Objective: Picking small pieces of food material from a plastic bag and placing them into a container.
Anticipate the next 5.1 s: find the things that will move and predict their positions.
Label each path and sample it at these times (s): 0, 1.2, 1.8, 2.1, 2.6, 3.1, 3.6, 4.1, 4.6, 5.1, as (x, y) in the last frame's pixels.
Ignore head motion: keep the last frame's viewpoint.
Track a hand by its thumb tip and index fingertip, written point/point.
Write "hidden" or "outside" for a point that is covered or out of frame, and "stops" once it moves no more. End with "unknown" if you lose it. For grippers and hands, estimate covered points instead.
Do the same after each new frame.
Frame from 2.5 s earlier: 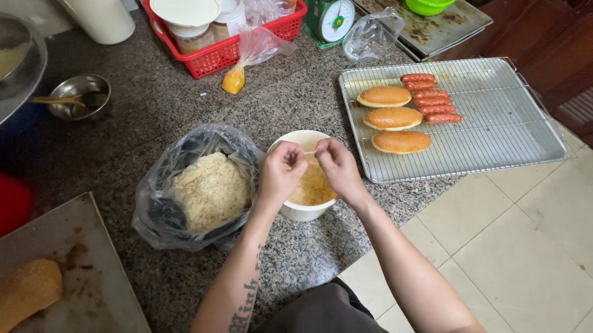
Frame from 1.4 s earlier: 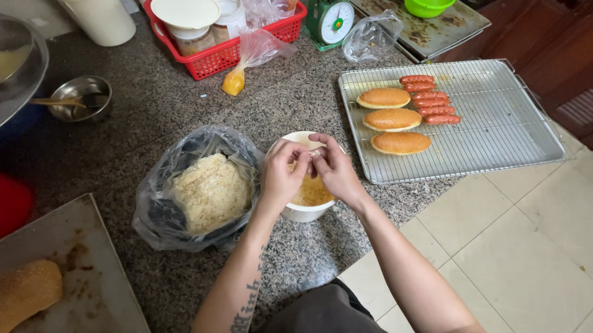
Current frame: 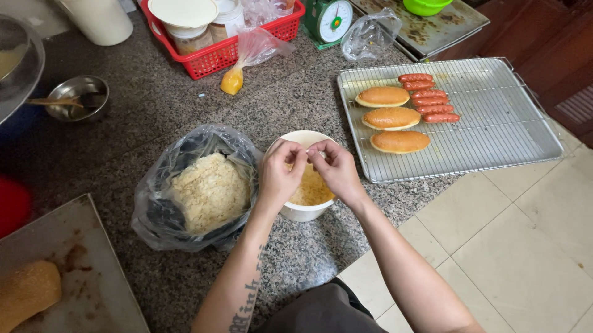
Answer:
left hand: (304, 151)/(301, 153) (294, 147)/(294, 151) (301, 148)/(299, 152) (301, 148)/(301, 150) (310, 154)/(306, 149) (300, 147)/(301, 146) (302, 148)/(301, 151) (294, 147)/(296, 149) (308, 155)/(307, 150) (290, 145)/(292, 144)
right hand: (312, 149)/(309, 149) (315, 147)/(311, 147) (316, 147)/(310, 149) (314, 146)/(310, 152) (318, 156)/(313, 133) (316, 149)/(310, 146) (315, 148)/(310, 149) (319, 147)/(318, 142) (315, 155)/(309, 135) (325, 146)/(317, 135)

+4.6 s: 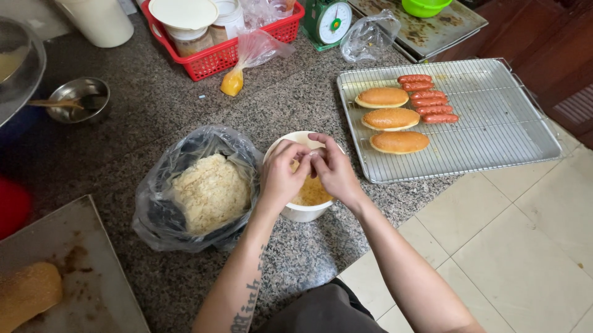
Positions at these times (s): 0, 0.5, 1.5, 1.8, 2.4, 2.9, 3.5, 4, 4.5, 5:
left hand: (307, 155)/(307, 151) (289, 146)/(291, 146) (304, 151)/(304, 150) (298, 148)/(299, 149) (304, 151)/(305, 151) (308, 154)/(306, 155) (306, 155)/(306, 155) (304, 154)/(304, 156) (297, 153)/(299, 154) (305, 156)/(303, 158)
right hand: (314, 156)/(308, 136) (324, 147)/(316, 136) (315, 150)/(311, 149) (322, 145)/(318, 146) (311, 154)/(310, 152) (316, 150)/(312, 152) (314, 151)/(309, 157) (312, 154)/(311, 154) (321, 146)/(316, 151) (313, 151)/(311, 154)

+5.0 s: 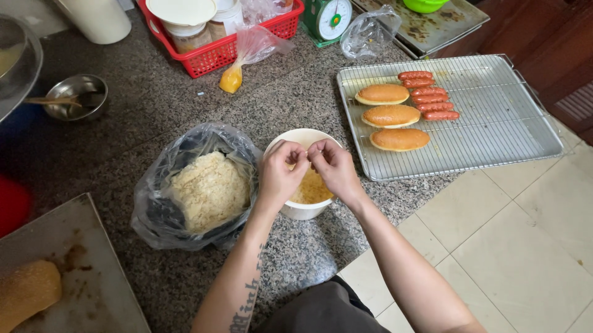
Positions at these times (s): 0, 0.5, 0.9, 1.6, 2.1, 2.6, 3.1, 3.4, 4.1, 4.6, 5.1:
left hand: (304, 154)/(303, 156) (298, 150)/(296, 151) (308, 154)/(306, 152) (301, 151)/(300, 150) (304, 153)/(302, 154) (292, 150)/(293, 152) (302, 153)/(299, 154) stops
right hand: (312, 149)/(311, 152) (319, 153)/(316, 132) (314, 154)/(308, 131) (308, 152)/(305, 153) (309, 150)/(308, 153) (317, 143)/(312, 147) (309, 149)/(307, 150) (308, 150)/(307, 151) (315, 145)/(312, 149) (314, 146)/(311, 148) (316, 151)/(311, 136)

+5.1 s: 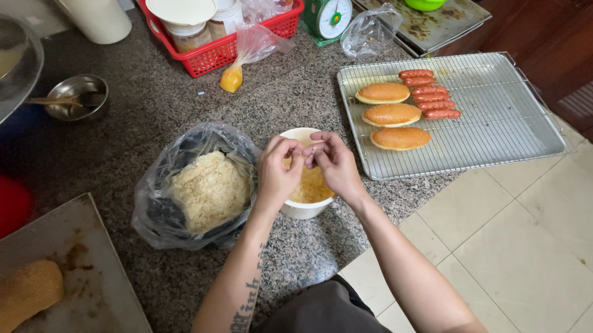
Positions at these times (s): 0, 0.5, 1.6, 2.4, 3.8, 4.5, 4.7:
right hand: (317, 151)/(312, 136) (314, 152)/(309, 138) (317, 143)/(314, 146) (321, 152)/(310, 138) (313, 144)/(308, 140) (309, 149)/(306, 150) (306, 151)/(304, 150)

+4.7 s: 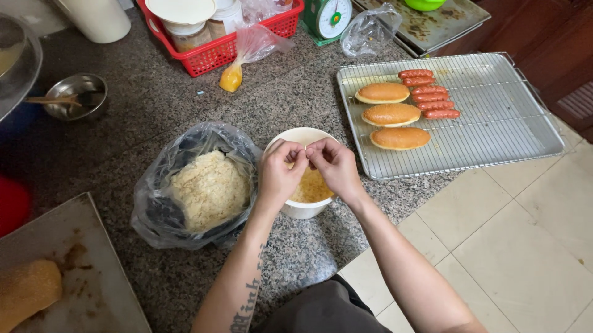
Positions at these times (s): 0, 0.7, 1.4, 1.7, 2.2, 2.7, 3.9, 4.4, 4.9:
left hand: (304, 152)/(303, 153) (291, 151)/(290, 151) (304, 154)/(301, 157) (288, 149)/(287, 149) (303, 151)/(302, 146) (295, 149)/(295, 148) (254, 136)/(257, 149) (238, 199)/(235, 192) (229, 168)/(227, 164)
right hand: (308, 150)/(307, 150) (320, 143)/(317, 144) (310, 148)/(309, 150) (327, 138)/(322, 141) (310, 147)/(308, 149) (319, 146)/(310, 139) (335, 135)/(343, 156) (325, 143)/(324, 124) (331, 138)/(323, 131)

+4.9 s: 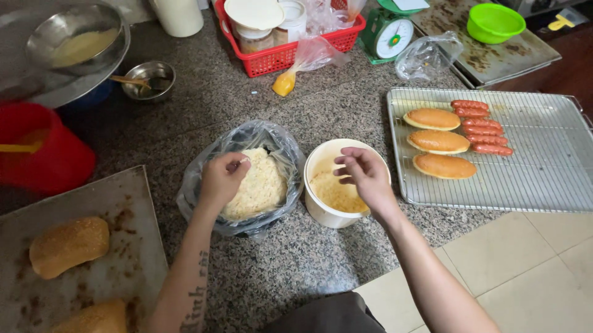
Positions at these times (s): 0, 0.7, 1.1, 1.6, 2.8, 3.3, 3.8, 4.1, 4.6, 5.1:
small clump of pale shredded meat floss: (244, 161) (341, 174) (337, 164) (343, 160) (349, 165) (342, 167) (353, 170) (351, 163) (345, 168) (341, 161)
left hand: (248, 165)/(248, 162) (339, 171)/(347, 165) (332, 161)/(335, 151) (335, 159)/(341, 150) (340, 164)/(340, 166) (334, 165)/(334, 165) (339, 170)/(341, 161) (333, 159)/(334, 158) (342, 166)/(343, 164) (330, 155)/(333, 157)
right hand: (349, 157)/(343, 149) (347, 162)/(335, 163) (348, 168)/(341, 164) (351, 163)/(347, 166) (355, 162)/(349, 166) (353, 164)/(347, 167) (351, 172)/(351, 152) (357, 167)/(355, 152) (350, 165)/(344, 151) (358, 162)/(349, 156)

